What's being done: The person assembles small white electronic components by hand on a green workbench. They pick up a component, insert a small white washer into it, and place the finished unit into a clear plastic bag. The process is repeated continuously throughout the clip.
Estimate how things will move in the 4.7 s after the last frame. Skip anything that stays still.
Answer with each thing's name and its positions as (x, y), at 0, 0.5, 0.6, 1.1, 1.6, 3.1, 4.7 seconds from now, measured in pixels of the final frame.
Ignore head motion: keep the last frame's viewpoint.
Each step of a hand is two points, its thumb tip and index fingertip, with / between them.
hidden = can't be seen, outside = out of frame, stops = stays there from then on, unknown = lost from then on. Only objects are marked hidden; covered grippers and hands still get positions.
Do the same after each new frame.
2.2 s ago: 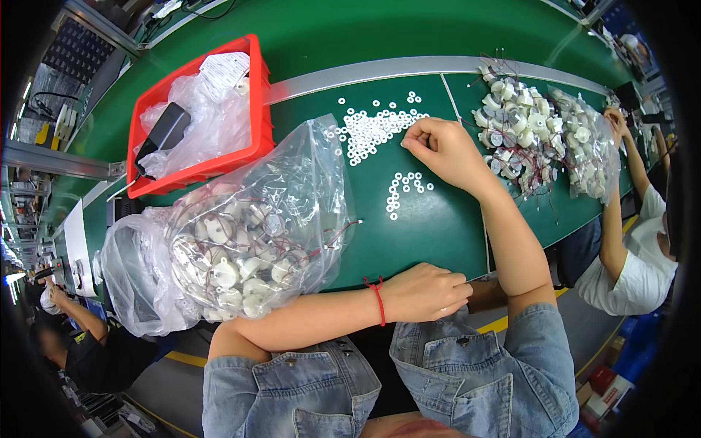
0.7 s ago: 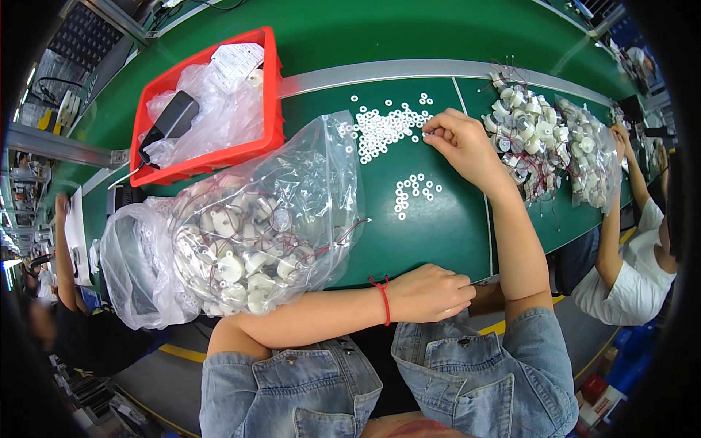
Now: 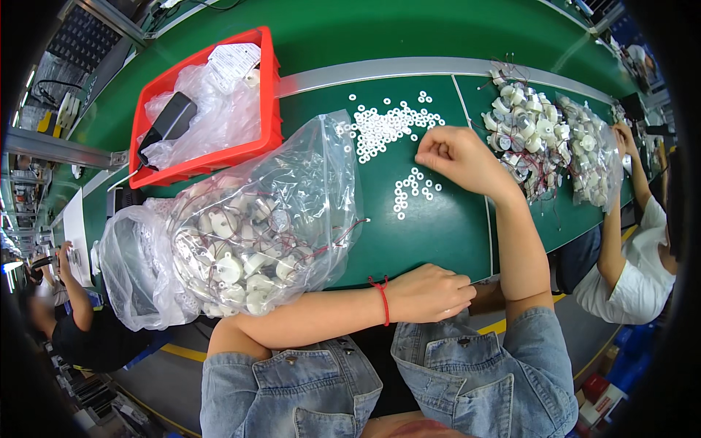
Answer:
small white washer: (414, 137) (419, 150) (419, 144) (421, 164) (421, 164) (421, 164) hidden
right hand: (421, 161)/(425, 154) (422, 151)/(427, 146) (424, 147)/(429, 142) (431, 131)/(432, 122) (428, 131)/(425, 126) (432, 130)/(432, 122) (434, 141)/(438, 139)

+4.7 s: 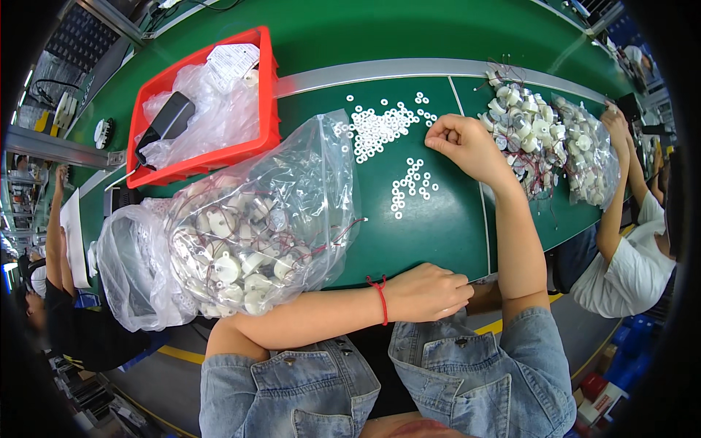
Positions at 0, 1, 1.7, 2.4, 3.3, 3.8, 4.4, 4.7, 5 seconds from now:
small white washer: hidden (430, 124) (418, 159) (418, 159) hidden hidden hidden hidden hidden
small white washer: hidden hidden hidden hidden hidden hidden (420, 112) (419, 112) (420, 149)
right hand: (430, 141)/(434, 139) (435, 128)/(436, 122) (429, 147)/(429, 144) (439, 134)/(441, 133) (437, 126)/(440, 118) (439, 126)/(441, 128) (433, 127)/(430, 121) (427, 130)/(423, 123) (431, 142)/(424, 138)

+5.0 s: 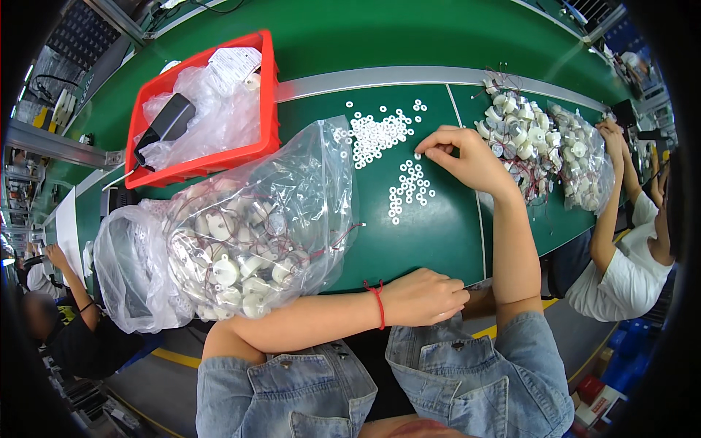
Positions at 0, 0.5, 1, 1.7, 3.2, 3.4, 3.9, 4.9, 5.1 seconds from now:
right hand: (429, 148)/(422, 144) (413, 138)/(418, 132) (416, 151)/(418, 148) (415, 153)/(407, 150) (407, 160)/(400, 154) (408, 157)/(398, 152) (399, 151)/(398, 146) (413, 144)/(410, 142) (417, 137)/(415, 134)

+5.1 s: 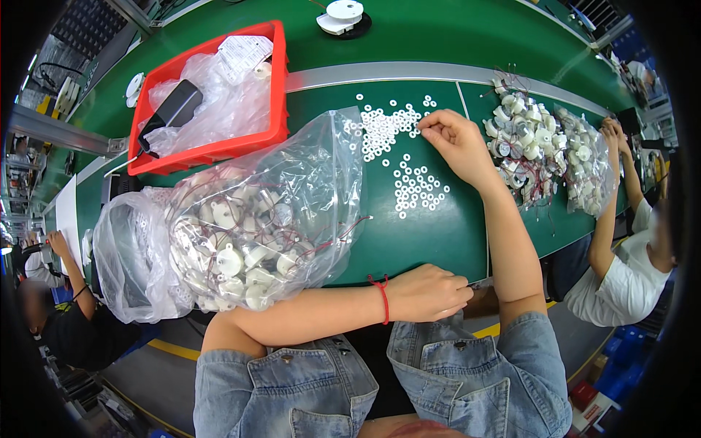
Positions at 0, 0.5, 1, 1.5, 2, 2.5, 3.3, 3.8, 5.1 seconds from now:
pile of white wired motors: (526, 142) (526, 142) (526, 142) (526, 142) (526, 142) (526, 142) (526, 142) (526, 142) (515, 133)
right hand: (424, 134)/(422, 130) (429, 130)/(426, 126) (424, 142)/(427, 142) (424, 130)/(427, 125) (417, 130)/(423, 122) (423, 132)/(425, 129) (410, 137)/(414, 129) (406, 145)/(411, 140) (492, 181)/(551, 147)

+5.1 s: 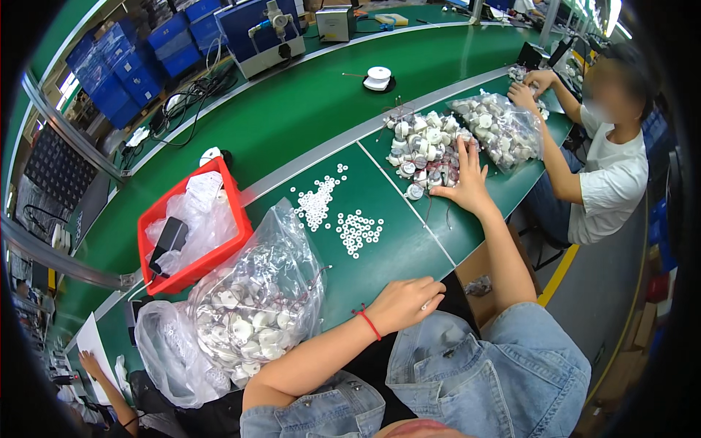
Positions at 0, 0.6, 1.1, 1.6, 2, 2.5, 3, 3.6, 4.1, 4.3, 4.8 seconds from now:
pile of white wired motors: (426, 148) (415, 135) (390, 116) (368, 103) (369, 92) (385, 88) (392, 88) (398, 80) (403, 71) (410, 81) (410, 81)
white motor with red wire: (425, 307) (426, 306) (428, 306) (421, 308) (424, 307) (424, 303) (426, 305) (423, 307) (424, 305) (425, 303) (412, 270)
white motor with red wire: (415, 192) (415, 192) (415, 192) (415, 192) (415, 192) (379, 100) hidden hidden hidden hidden hidden
left hand: (438, 299)/(440, 292) (439, 300)/(439, 292) (441, 300)/(440, 293) (434, 303)/(437, 296) (438, 301)/(440, 293) (437, 300)/(440, 293) (439, 300)/(440, 293) (430, 306)/(438, 294) (433, 303)/(440, 293) (440, 299)/(440, 291) (427, 272)/(428, 255)
right hand: (430, 196)/(460, 137) (404, 176)/(431, 119) (372, 145)/(389, 98) (335, 91)/(362, 76) (366, 145)/(362, 113) (368, 121)/(368, 104) (433, 124)/(459, 114) (394, 77)/(421, 81) (400, 78)/(416, 78) (403, 99)/(411, 100) (435, 216)/(430, 214)

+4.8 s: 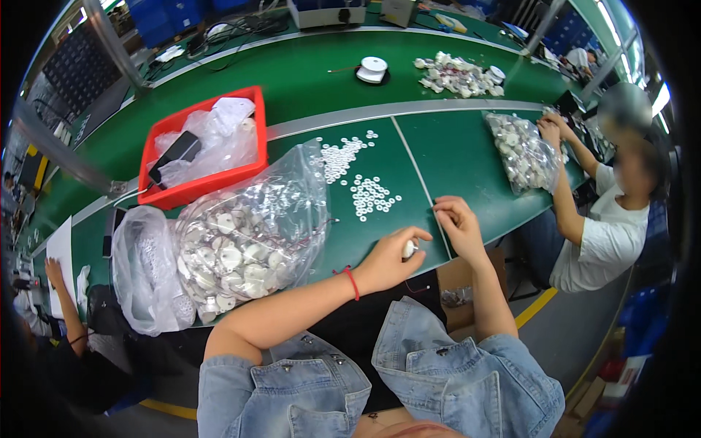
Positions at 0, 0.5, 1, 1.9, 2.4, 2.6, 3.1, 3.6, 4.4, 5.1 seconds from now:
white motor with red wire: (410, 249) (394, 248) (390, 255) (409, 220) (408, 220) (414, 213) (415, 191) (413, 191) (406, 188) (405, 188)
left hand: (424, 255)/(428, 239) (406, 252)/(410, 228) (403, 260)/(404, 220) (397, 247)/(401, 233) (399, 250)/(400, 251) (401, 251)/(404, 250) (397, 246)/(404, 234) stops
right hand: (442, 208)/(438, 204) (446, 215)/(443, 212) (398, 274)/(382, 239) (407, 232)/(407, 207) (408, 226)/(405, 210) (417, 216)/(412, 204) (419, 193)/(418, 184) (421, 189)/(420, 182) (412, 188)/(414, 182) (412, 190)/(416, 183)

